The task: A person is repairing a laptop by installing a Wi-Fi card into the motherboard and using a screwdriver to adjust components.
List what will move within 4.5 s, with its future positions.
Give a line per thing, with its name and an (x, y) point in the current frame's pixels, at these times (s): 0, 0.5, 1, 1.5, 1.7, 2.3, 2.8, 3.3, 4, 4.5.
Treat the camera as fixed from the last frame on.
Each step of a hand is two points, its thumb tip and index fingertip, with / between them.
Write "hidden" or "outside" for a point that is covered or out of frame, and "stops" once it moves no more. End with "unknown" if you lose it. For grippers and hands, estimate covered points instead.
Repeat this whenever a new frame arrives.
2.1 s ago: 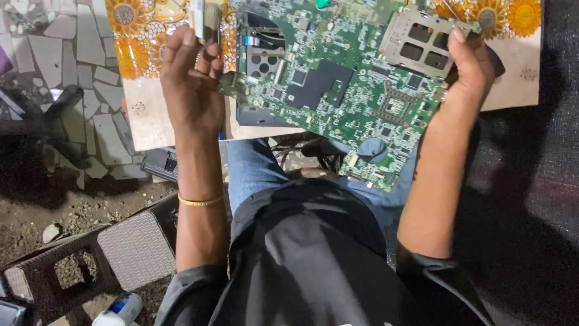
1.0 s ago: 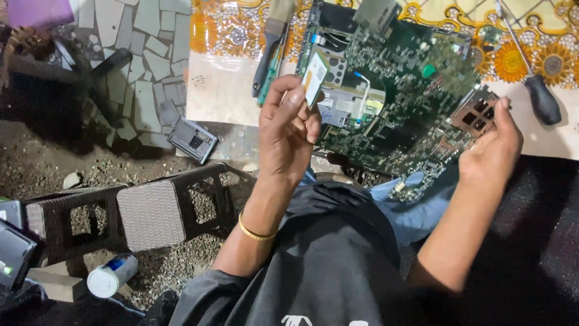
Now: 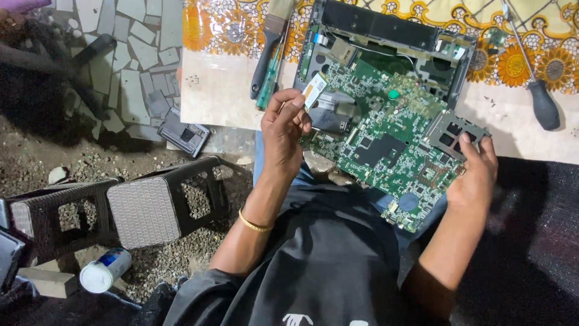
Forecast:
green laptop motherboard: (389, 131) (386, 110) (390, 99) (398, 90) (404, 90) (432, 85) (408, 67) (404, 64) stops
small white-labelled Wi-Fi card: (313, 90) (304, 66) (295, 51) (279, 70) (291, 85) (361, 85) (281, 71) (305, 121) (337, 144) hidden
left hand: (296, 101)/(298, 96) (288, 79)/(289, 76) (282, 66)/(281, 60) (272, 86)/(270, 70) (278, 101)/(280, 86) (333, 106)/(338, 84) (270, 86)/(270, 72) (292, 116)/(300, 104) (345, 116)/(357, 115) (346, 104)/(352, 99)
right hand: (465, 141)/(474, 132) (459, 117)/(468, 104) (468, 100)/(473, 89) (486, 100)/(490, 88) (480, 99)/(490, 84) (494, 92)/(495, 85) (491, 83)/(491, 78) (491, 82)/(489, 80) (487, 89)/(505, 69) (478, 90)/(495, 73)

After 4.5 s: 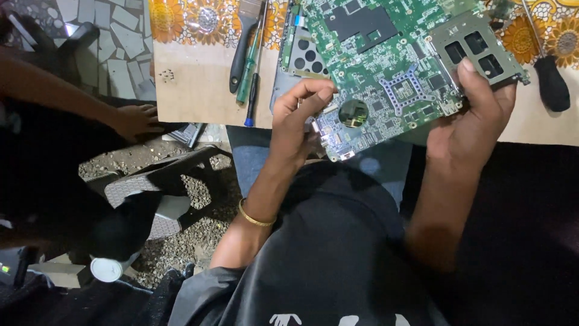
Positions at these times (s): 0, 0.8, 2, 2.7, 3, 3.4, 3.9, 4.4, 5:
green laptop motherboard: (385, 45) (403, 43) (455, 79) (395, 68) (394, 74) (394, 75) (394, 90) (392, 92) (403, 88)
left hand: (326, 96)/(332, 90) (312, 93)/(325, 72) (322, 109)/(325, 96) (318, 103)/(315, 115) (316, 105)/(318, 114) (314, 103)/(318, 111) (303, 98)/(302, 110) (299, 98)/(304, 91) (304, 91)/(308, 100)
right hand: (468, 74)/(487, 53) outside/(529, 29) (464, 69)/outside (459, 60)/(462, 31) (459, 71)/(461, 34) (455, 68)/(458, 41) (461, 94)/(468, 71) (459, 101)/(471, 74) (467, 65)/(460, 63)

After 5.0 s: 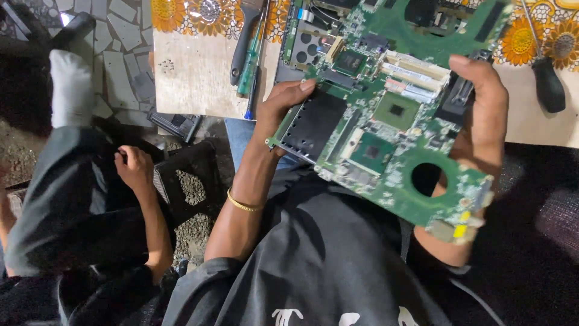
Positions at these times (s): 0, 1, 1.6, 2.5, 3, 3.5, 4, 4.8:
green laptop motherboard: (403, 86) (434, 67) (426, 67) (399, 85) (389, 90) (378, 95) stops
small white-labelled Wi-Fi card: hidden (279, 94) (298, 83) (356, 70) (344, 72) (342, 74) (335, 71) (338, 70)
left hand: (305, 88)/(310, 97) (277, 100)/(270, 73) (289, 90)/(279, 86) (357, 104)/(347, 74) (350, 93)/(337, 69) (340, 92)/(343, 91) (343, 86)/(341, 103) (339, 86)/(343, 101)
right hand: (465, 65)/(459, 63) (486, 81)/(484, 62) (469, 92)/(487, 53) (423, 119)/(435, 83) (405, 130)/(428, 88) (391, 130)/(411, 112) (377, 137)/(408, 132) (381, 137)/(408, 115)

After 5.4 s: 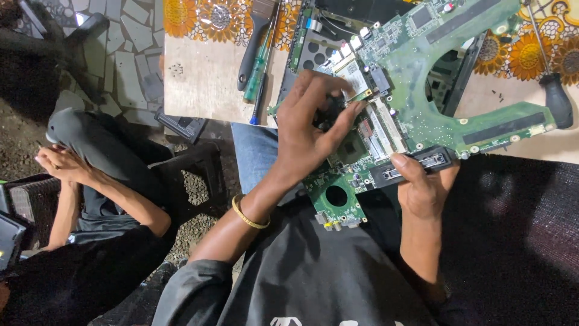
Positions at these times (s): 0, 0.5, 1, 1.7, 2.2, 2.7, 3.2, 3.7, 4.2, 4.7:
green laptop motherboard: (385, 109) (384, 112) (386, 112) (391, 113) (389, 111) (387, 110) (386, 108) (395, 111) (401, 118) (399, 113)
small white-labelled Wi-Fi card: (353, 81) (347, 88) (352, 90) (359, 90) (357, 89) (356, 89) (357, 86) (355, 90) (353, 99) (349, 97)
left hand: (360, 99)/(350, 87) (358, 118)/(328, 53) (362, 121)/(337, 52) (356, 110)/(338, 60) (356, 108)/(336, 60) (353, 107)/(334, 62) (357, 103)/(336, 60) (362, 114)/(335, 61) (363, 129)/(328, 76) (348, 120)/(324, 74)
right hand: (396, 157)/(427, 120) (397, 166)/(428, 116) (399, 168)/(440, 120) (409, 165)/(448, 126) (406, 164)/(442, 119) (406, 161)/(434, 118) (406, 156)/(441, 122) (424, 156)/(446, 112) (430, 162)/(460, 108) (438, 146)/(451, 97)

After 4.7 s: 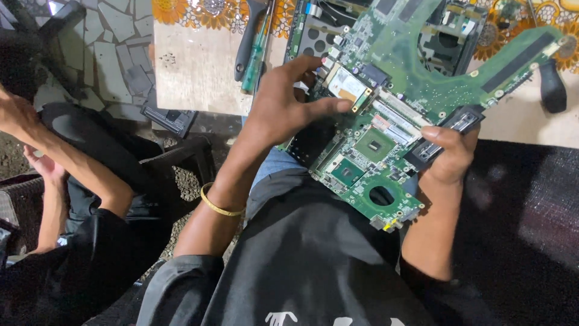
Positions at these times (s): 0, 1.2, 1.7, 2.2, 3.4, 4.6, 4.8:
green laptop motherboard: (398, 104) (378, 93) (369, 90) (366, 52) (363, 59) (368, 62) (369, 56)
small white-labelled Wi-Fi card: (347, 88) (332, 96) (340, 112) (336, 69) (335, 78) stops
green-handled screwdriver: (255, 58) (255, 58) (255, 58) (255, 58) (255, 58) (267, 38) (392, 33)
paintbrush with dark handle: (253, 18) (253, 18) (253, 18) (253, 18) (255, 20) (192, 12) (192, 12)
left hand: (347, 112)/(322, 65) (334, 109)/(310, 103) (336, 123)/(325, 119) (339, 79)/(315, 102) (247, 60)/(239, 58) (248, 79)/(242, 80) (313, 81)/(304, 74)
right hand: (436, 137)/(450, 87) (430, 104)/(432, 81) (406, 74)/(420, 42) (350, 56)/outside (344, 78)/(398, 9) (340, 81)/(403, 30) (337, 76)/(401, 31)

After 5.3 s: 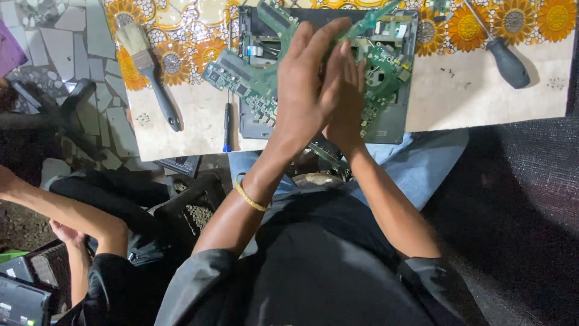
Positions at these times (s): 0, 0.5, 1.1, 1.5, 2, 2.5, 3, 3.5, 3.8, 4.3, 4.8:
green laptop motherboard: (303, 77) (310, 82) (321, 77) stops
green-handled screwdriver: (371, 20) (403, 66) (428, 103) (445, 85) (442, 90) (444, 93) (446, 97) (444, 94) (440, 94) (427, 105) (301, 152)
left hand: (344, 50)/(347, 21) (295, 60)/(288, 47) (399, 122)/(401, 106) (424, 101)/(424, 83) (422, 104)/(423, 84) (425, 106)/(424, 87) (425, 108)/(426, 92) (417, 108)/(417, 92) (411, 109)/(413, 91) (397, 122)/(401, 102) (256, 160)/(268, 145)
right hand: (314, 78)/(337, 46) (288, 101)/(328, 47) (438, 145)/(445, 140) (436, 149)/(439, 150) (437, 148)/(439, 150) (439, 147)/(439, 150) (440, 146)/(438, 150) (439, 148)/(438, 148) (443, 147)/(442, 148) (441, 86)/(446, 80) (400, 97)/(406, 95)

